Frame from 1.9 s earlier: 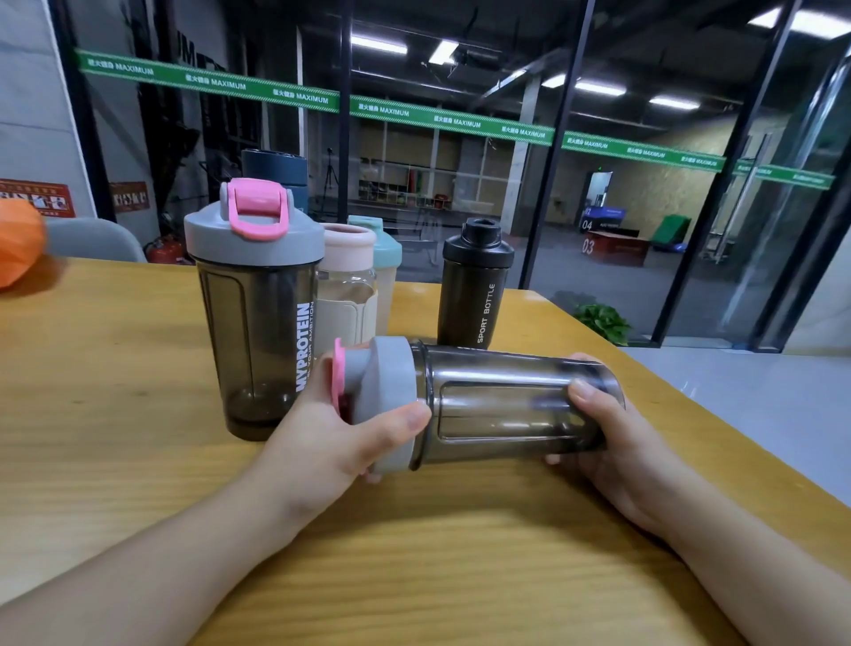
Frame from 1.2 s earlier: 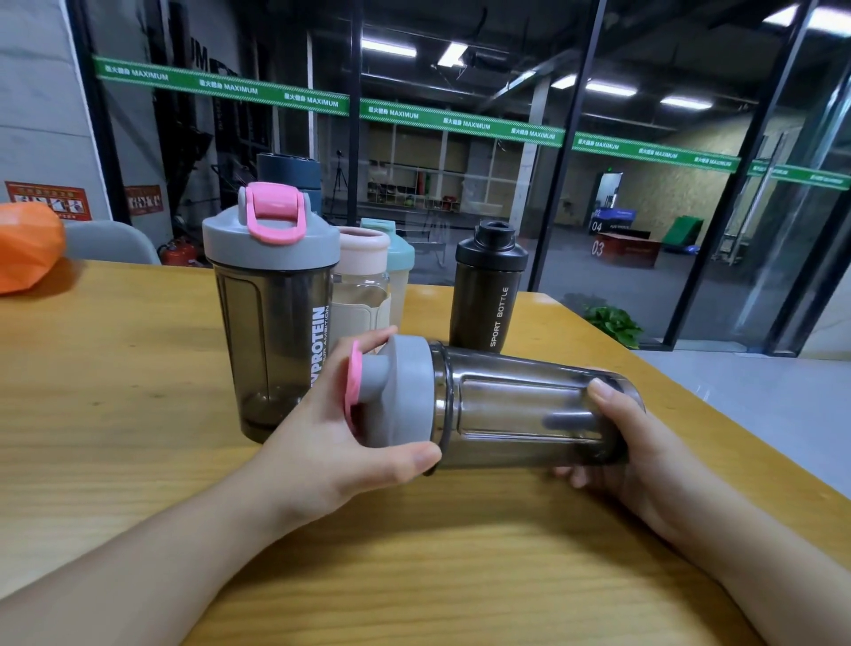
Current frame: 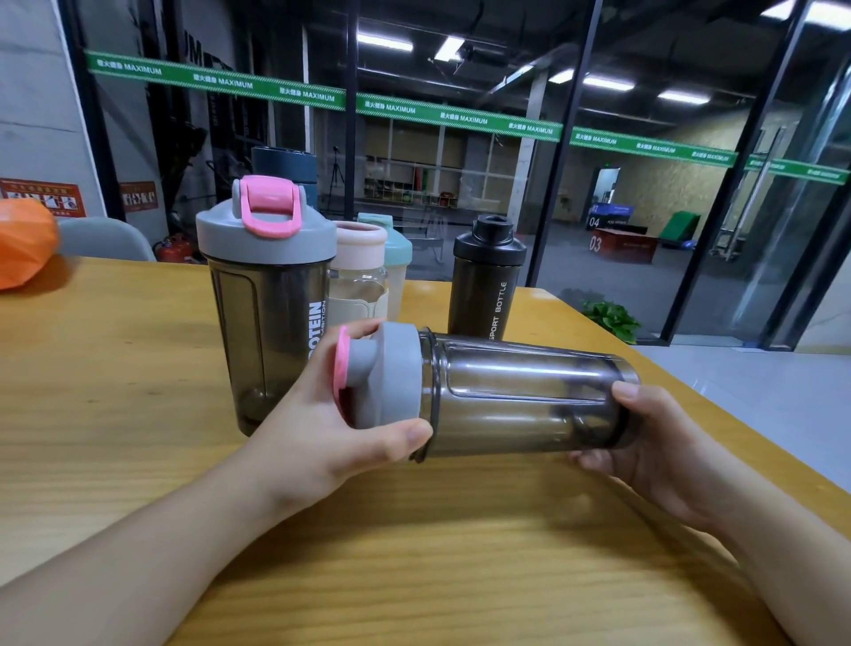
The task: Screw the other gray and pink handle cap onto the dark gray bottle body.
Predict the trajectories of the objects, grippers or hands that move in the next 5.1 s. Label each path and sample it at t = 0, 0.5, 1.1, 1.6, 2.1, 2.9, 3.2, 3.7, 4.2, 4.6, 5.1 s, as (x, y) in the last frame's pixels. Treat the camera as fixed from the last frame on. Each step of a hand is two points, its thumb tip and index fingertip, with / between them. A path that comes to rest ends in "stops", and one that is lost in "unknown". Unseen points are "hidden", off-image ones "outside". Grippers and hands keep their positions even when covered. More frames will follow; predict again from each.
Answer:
gray cap with pink handle: (386, 381) (376, 372) (381, 377) (389, 397) (375, 380) (381, 400) (379, 409) (378, 406) (386, 387) stops
left hand: (424, 445)/(397, 326) (417, 441)/(389, 317) (425, 438)/(397, 324) (421, 443)/(403, 338) (415, 426)/(398, 335) (417, 410)/(408, 358) (416, 399)/(423, 398) (418, 394)/(416, 389) (427, 446)/(405, 336) (417, 428)/(406, 339) (422, 446)/(405, 330)
right hand: (638, 422)/(551, 387) (620, 415)/(538, 407) (640, 425)/(552, 385) (625, 437)/(542, 395) (598, 440)/(544, 378) (599, 451)/(573, 352) (593, 465)/(573, 356) (602, 461)/(569, 357) (615, 459)/(538, 386) (617, 459)/(554, 365) (610, 458)/(542, 381)

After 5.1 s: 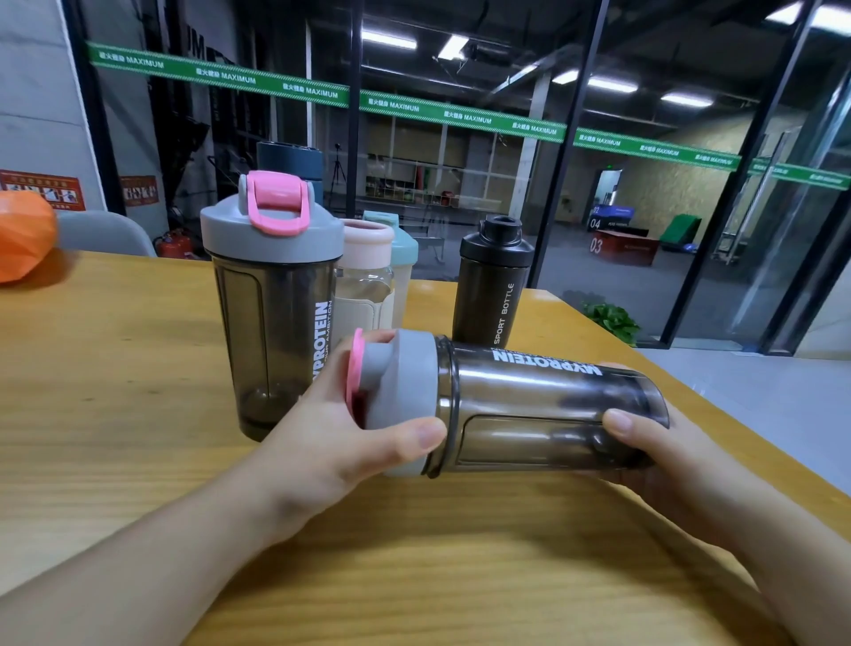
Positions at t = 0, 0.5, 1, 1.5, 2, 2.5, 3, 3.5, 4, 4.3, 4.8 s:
dark gray shaker bottle body: (551, 412) (547, 421) (530, 401) (533, 405) (526, 411) (528, 413) (526, 403) (520, 396) (536, 409) (532, 403) (532, 410)
gray cap with pink handle: (398, 393) (405, 398) (383, 387) (380, 391) (374, 403) (382, 401) (382, 397) (370, 388) (393, 388) (394, 384) (368, 395)
left hand: (434, 454)/(414, 332) (438, 464)/(419, 337) (419, 427)/(404, 344) (429, 436)/(408, 349) (411, 391)/(412, 372) (424, 425)/(407, 353) (416, 414)/(401, 348) (399, 381)/(389, 337) (424, 408)/(403, 334) (426, 415)/(402, 335) (408, 357)/(403, 366)
right hand: (630, 470)/(552, 386) (616, 395)/(548, 418) (613, 425)/(556, 396) (614, 444)/(566, 400) (616, 476)/(575, 377) (630, 456)/(559, 403) (614, 439)/(570, 348) (588, 457)/(565, 361) (630, 401)/(570, 449) (621, 394)/(548, 407) unknown

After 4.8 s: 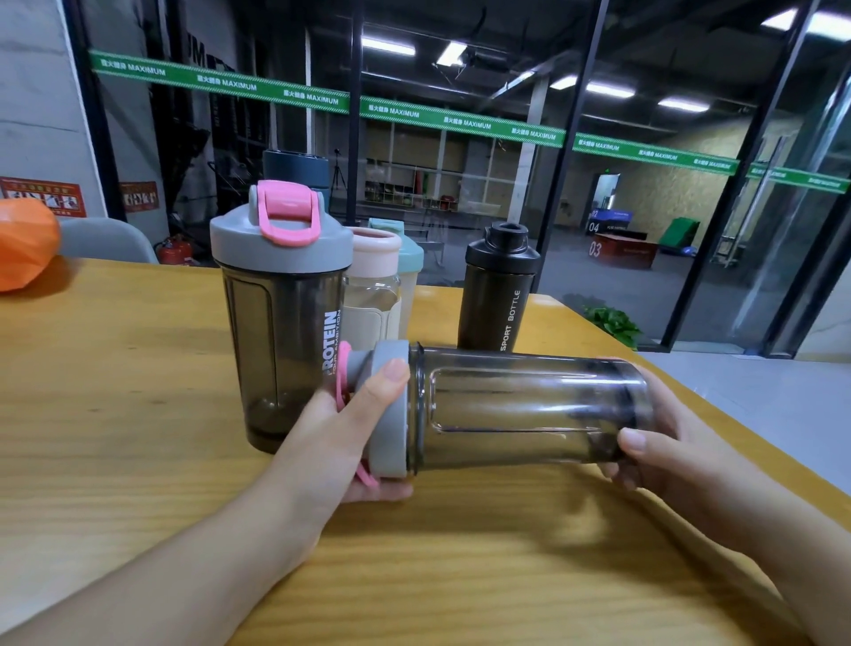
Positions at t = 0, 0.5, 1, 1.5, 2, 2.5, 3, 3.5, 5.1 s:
dark gray shaker bottle body: (544, 420) (544, 427) (535, 404) (538, 406) (552, 420) (538, 413) (544, 417) (564, 422) (551, 417)
gray cap with pink handle: (379, 406) (403, 411) (390, 399) (386, 405) (415, 403) (390, 402) (396, 402) (427, 398) (421, 397)
left hand: (421, 368)/(413, 376) (437, 411)/(419, 352) (420, 398)/(410, 342) (419, 386)/(406, 355) (445, 436)/(425, 354) (428, 397)/(411, 349) (424, 404)/(411, 336) (463, 465)/(436, 337) (462, 451)/(429, 341)

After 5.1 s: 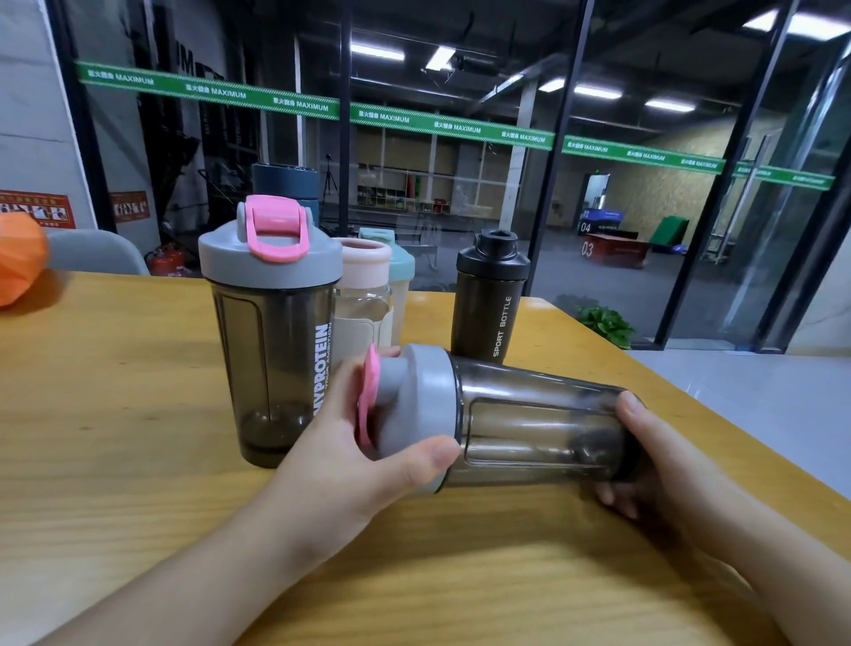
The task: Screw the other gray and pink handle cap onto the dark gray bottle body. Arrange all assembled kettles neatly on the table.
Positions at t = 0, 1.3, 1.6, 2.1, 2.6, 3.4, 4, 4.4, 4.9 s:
dark gray shaker bottle body: (543, 425) (547, 404) (508, 387) (582, 381) (634, 399) (623, 385) stops
gray cap with pink handle: (412, 410) (407, 415) (399, 415) (500, 359) (674, 287) (648, 279) stops
left hand: (453, 464)/(419, 353) (451, 427)/(407, 355) (422, 390)/(404, 350) (438, 361)/(430, 332) (414, 414)/(425, 367) (365, 391)/(390, 343) (349, 417)/(323, 297) (345, 402)/(244, 276) (322, 398)/(212, 288)
right hand: (636, 417)/(565, 438) (577, 438)/(612, 328) (536, 433)/(570, 325) (531, 427)/(581, 329) (617, 381)/(649, 358) (655, 375)/(659, 359) (586, 414)/(657, 380) (597, 412)/(643, 375) (584, 417)/(658, 374)

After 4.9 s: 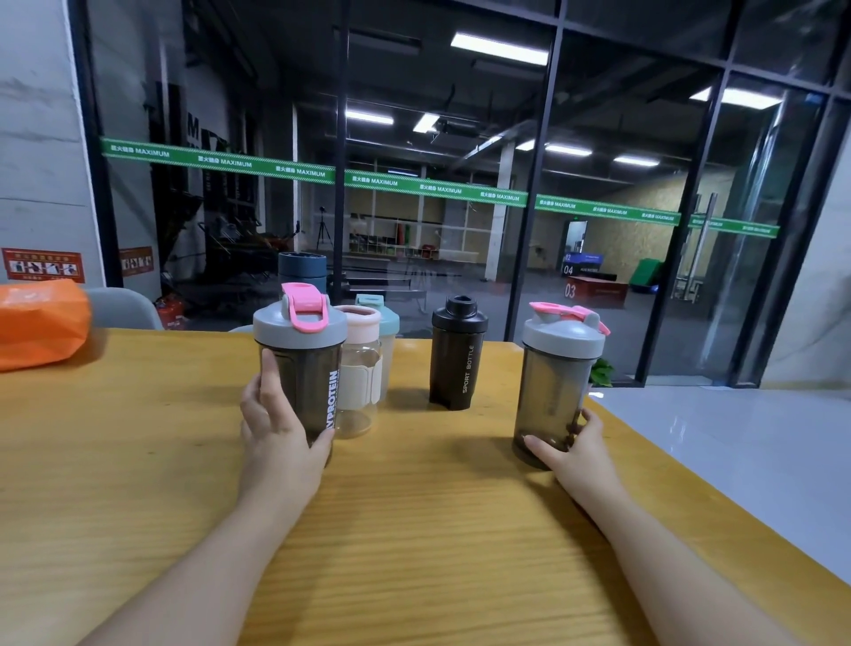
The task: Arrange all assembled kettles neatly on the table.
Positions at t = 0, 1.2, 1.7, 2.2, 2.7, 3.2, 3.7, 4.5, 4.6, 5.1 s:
gray cap with pink handle: (565, 332) (552, 319) stops
dark shaker bottle with gray and pink lid: (300, 374) (418, 381) (490, 371) (582, 404) (606, 423) (605, 426) stops
left hand: (330, 425)/(260, 348) (369, 450)/(413, 369) (420, 457)/(419, 377) (414, 469)/(438, 441) (394, 429)/(414, 428) (388, 434)/(403, 413) (384, 428)/(396, 410) (421, 367)/(432, 349) (437, 355)/(444, 334) (481, 335)/(464, 283)
right hand: (526, 436)/(583, 403) (393, 342)/(469, 309) (496, 333)/(528, 280) (574, 372)/(564, 302) (602, 392)/(570, 314) (611, 400)/(576, 320) (531, 272)/(542, 268) (511, 331)/(526, 323) (512, 333)/(523, 321) (503, 322)/(521, 309)

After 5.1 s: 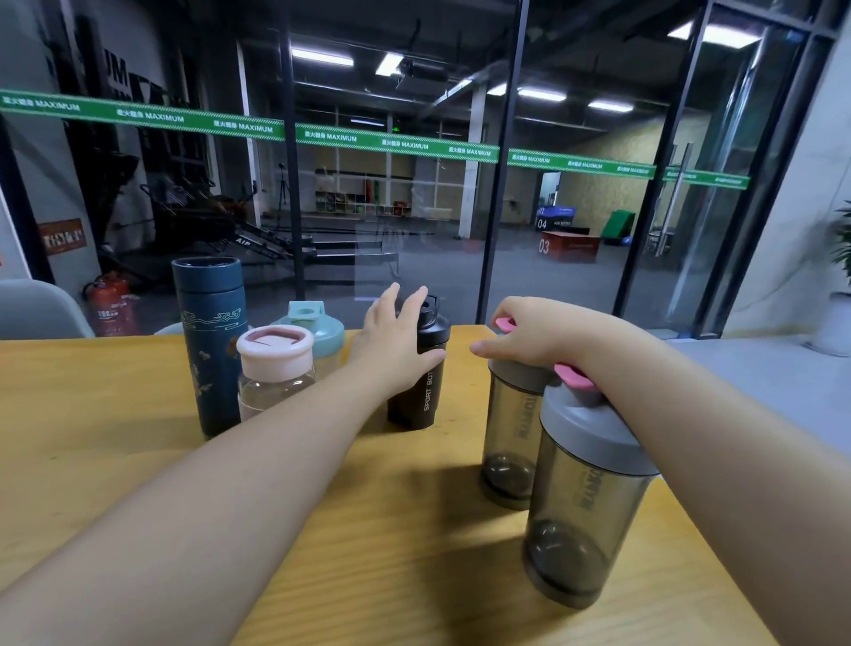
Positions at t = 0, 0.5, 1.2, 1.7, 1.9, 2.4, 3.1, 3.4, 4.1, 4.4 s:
black sport bottle: (418, 364) (420, 362) (400, 418) (340, 460) (341, 468) stops
dark blue patterned thermos: (213, 346) (213, 346) (213, 346) (213, 346) (213, 346) (213, 346) (199, 334) (175, 217) (359, 111) (447, 192)
left hand: (443, 349)/(421, 284) (435, 332)/(400, 315) (413, 374)/(361, 344) (342, 424)/(297, 376) (337, 434)/(296, 383) (238, 315)/(201, 298) (225, 292)/(170, 262) (220, 192)/(161, 116) (380, 299)/(339, 202) (388, 384)/(366, 351)
right hand: (466, 343)/(489, 319) (478, 342)/(496, 327) (471, 340)/(493, 319) (441, 299)/(454, 284) (371, 290)/(391, 272) (267, 300)/(281, 283) (226, 287)/(280, 243) (175, 185)/(264, 130) (335, 56)/outside (435, 144)/(486, 85)

